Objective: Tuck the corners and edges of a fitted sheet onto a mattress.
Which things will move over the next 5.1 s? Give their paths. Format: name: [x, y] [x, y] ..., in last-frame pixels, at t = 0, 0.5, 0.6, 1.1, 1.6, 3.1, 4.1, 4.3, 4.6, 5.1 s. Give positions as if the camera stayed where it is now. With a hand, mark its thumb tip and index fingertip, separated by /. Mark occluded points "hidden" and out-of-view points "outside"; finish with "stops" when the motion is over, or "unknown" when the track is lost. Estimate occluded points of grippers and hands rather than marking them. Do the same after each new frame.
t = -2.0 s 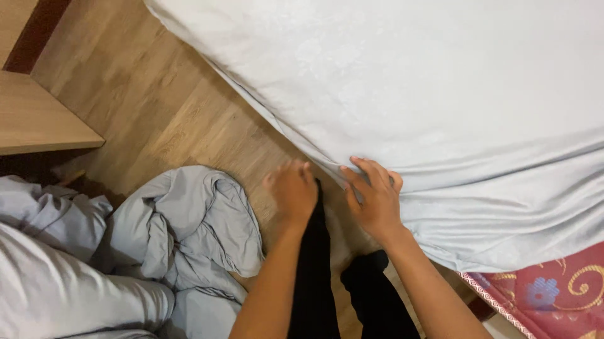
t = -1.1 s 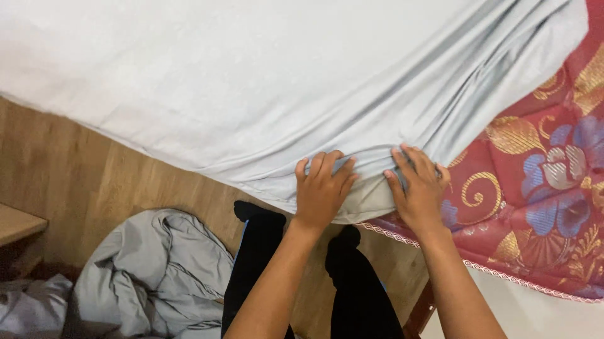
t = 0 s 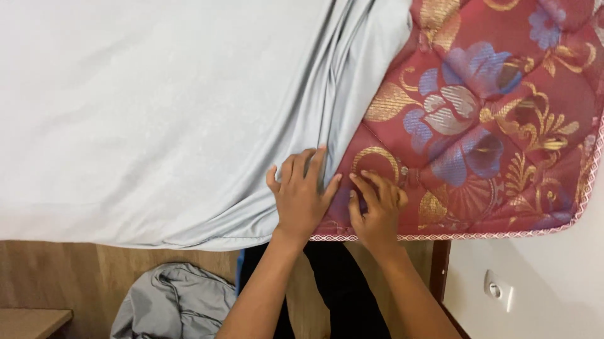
light gray fitted sheet: [184, 113] [169, 118] [161, 119] [171, 118] [182, 113] [41, 100] [58, 111] [53, 108] [61, 110] [68, 101]
left hand: [339, 177]/[321, 148] [336, 181]/[335, 173] [309, 178]/[305, 168] [291, 183]/[284, 163] [293, 185]/[285, 166] [247, 192]/[243, 175] [233, 191]/[228, 181] [235, 198]/[234, 198] [254, 268]/[257, 259] [206, 186]/[204, 166]
right hand: [353, 194]/[354, 176] [357, 195]/[363, 176] [358, 194]/[363, 176] [336, 159]/[324, 141] [352, 163]/[345, 156] [321, 188]/[337, 147] [261, 223]/[269, 194] [267, 224]/[277, 198] [287, 195]/[297, 168] [287, 164]/[285, 161]

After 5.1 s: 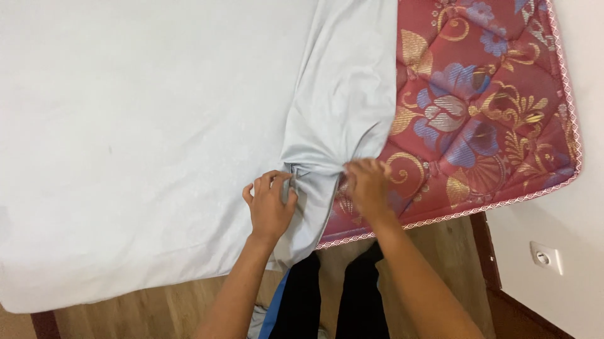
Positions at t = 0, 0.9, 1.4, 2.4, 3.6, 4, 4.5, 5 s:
light gray fitted sheet: [184, 137] [188, 131] [193, 130] [243, 150] [228, 148] [230, 149] [233, 155] [238, 163]
left hand: [292, 193]/[289, 177] [323, 174]/[319, 179] [343, 176]/[338, 178] [354, 233]/[351, 208] [297, 169]/[289, 152] [302, 183]/[296, 167] [304, 186]/[297, 170] [333, 218]/[331, 200]
right hand: [348, 171]/[345, 169] [354, 181]/[357, 163] [359, 161]/[357, 147] [419, 228]/[422, 211] [315, 169]/[312, 148] [343, 163]/[338, 151] [346, 179]/[341, 178] [404, 194]/[403, 193]

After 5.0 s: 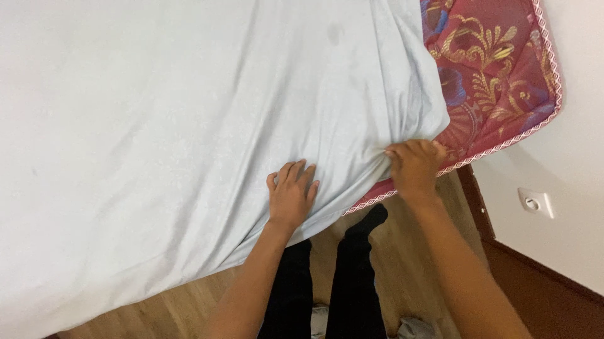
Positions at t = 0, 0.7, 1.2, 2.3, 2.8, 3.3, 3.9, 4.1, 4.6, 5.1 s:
light gray fitted sheet: [203, 137] [215, 124] [223, 126] [250, 116] [249, 129] [250, 131] [245, 142] [242, 142] [232, 138] [231, 129]
left hand: [316, 186]/[313, 167] [253, 145]/[251, 139] [273, 171]/[274, 169] [363, 133]/[356, 115] [360, 142]/[346, 119] [356, 144]/[348, 126] [346, 129]/[328, 108] [349, 131]/[330, 112] [355, 130]/[337, 111] [342, 128]/[325, 112]
right hand: [390, 152]/[390, 150] [283, 133]/[279, 115] [309, 154]/[304, 153] [374, 154]/[376, 130] [393, 130]/[392, 109] [366, 129]/[359, 105] [360, 128]/[356, 113] [353, 108]/[349, 81] [358, 110]/[350, 83] [364, 113]/[363, 84]

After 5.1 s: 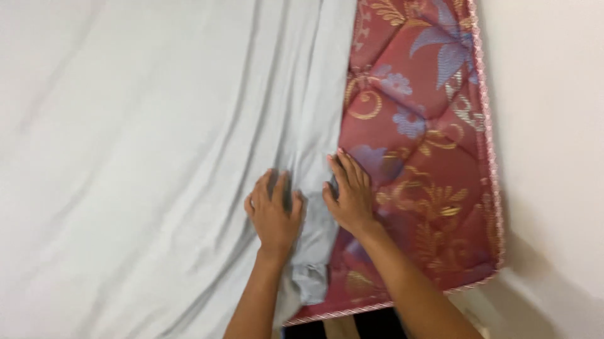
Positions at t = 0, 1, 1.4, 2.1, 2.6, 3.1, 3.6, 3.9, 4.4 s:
light gray fitted sheet: [170, 169] [180, 181] [154, 185] [189, 185] [205, 191] [149, 213] [137, 209] [158, 211] [243, 203]
left hand: [297, 194]/[283, 173] [334, 215]/[329, 209] [292, 209]/[278, 196] [341, 261]/[340, 252] [372, 240]/[356, 212] [256, 229]/[247, 208] [284, 243]/[280, 233] [314, 272]/[313, 260] [394, 315]/[401, 296]
right hand: [326, 184]/[332, 155] [405, 207]/[418, 184] [349, 197]/[347, 179] [406, 226]/[394, 222] [407, 244]/[407, 234] [349, 231]/[346, 217] [312, 200]/[297, 190] [351, 235]/[351, 225] [450, 282]/[459, 277]

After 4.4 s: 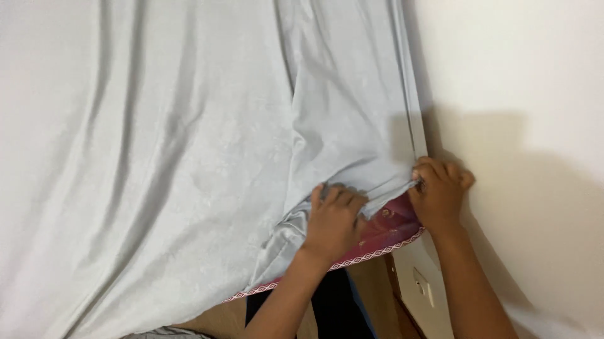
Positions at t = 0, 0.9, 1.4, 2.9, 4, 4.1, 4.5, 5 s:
light gray fitted sheet: [203, 151] [226, 142] [211, 141] [130, 171] [240, 165] [249, 160] [276, 159] [270, 186]
left hand: [358, 218]/[362, 201] [406, 204]/[405, 196] [356, 229]/[346, 204] [268, 203]/[256, 188] [407, 244]/[397, 216] [409, 236]/[399, 211] [425, 202]/[432, 190] [416, 204]/[422, 193]
right hand: [406, 185]/[412, 177] [424, 187]/[419, 178] [393, 184]/[387, 171] [296, 177]/[276, 162] [435, 201]/[432, 191] [435, 197]/[432, 189] [425, 182]/[433, 180] [423, 174]/[434, 175]

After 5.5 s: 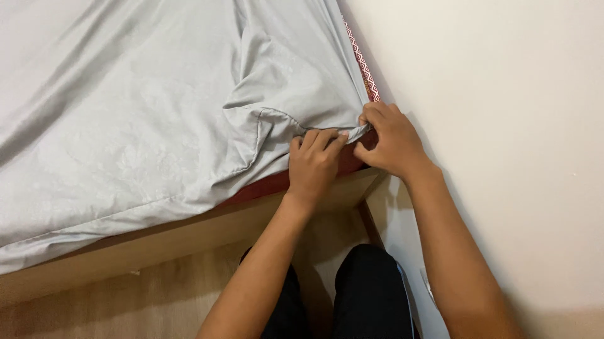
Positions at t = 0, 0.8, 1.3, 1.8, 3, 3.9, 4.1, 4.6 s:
light gray fitted sheet: [170, 108] [185, 103] [203, 100] [200, 108] [158, 98] [171, 114] [175, 111] [198, 104]
left hand: [334, 146]/[345, 133] [376, 154]/[381, 135] [381, 153]/[388, 142] [371, 174]/[375, 167] [375, 170]/[370, 154] [330, 176]/[345, 162] [342, 166]/[358, 151] [343, 157]/[358, 143]
right hand: [360, 140]/[365, 124] [385, 135]/[382, 127] [390, 144]/[389, 129] [385, 170]/[385, 150] [385, 161]/[382, 157] [363, 164]/[364, 155] [368, 155]/[365, 153] [365, 158]/[360, 150]

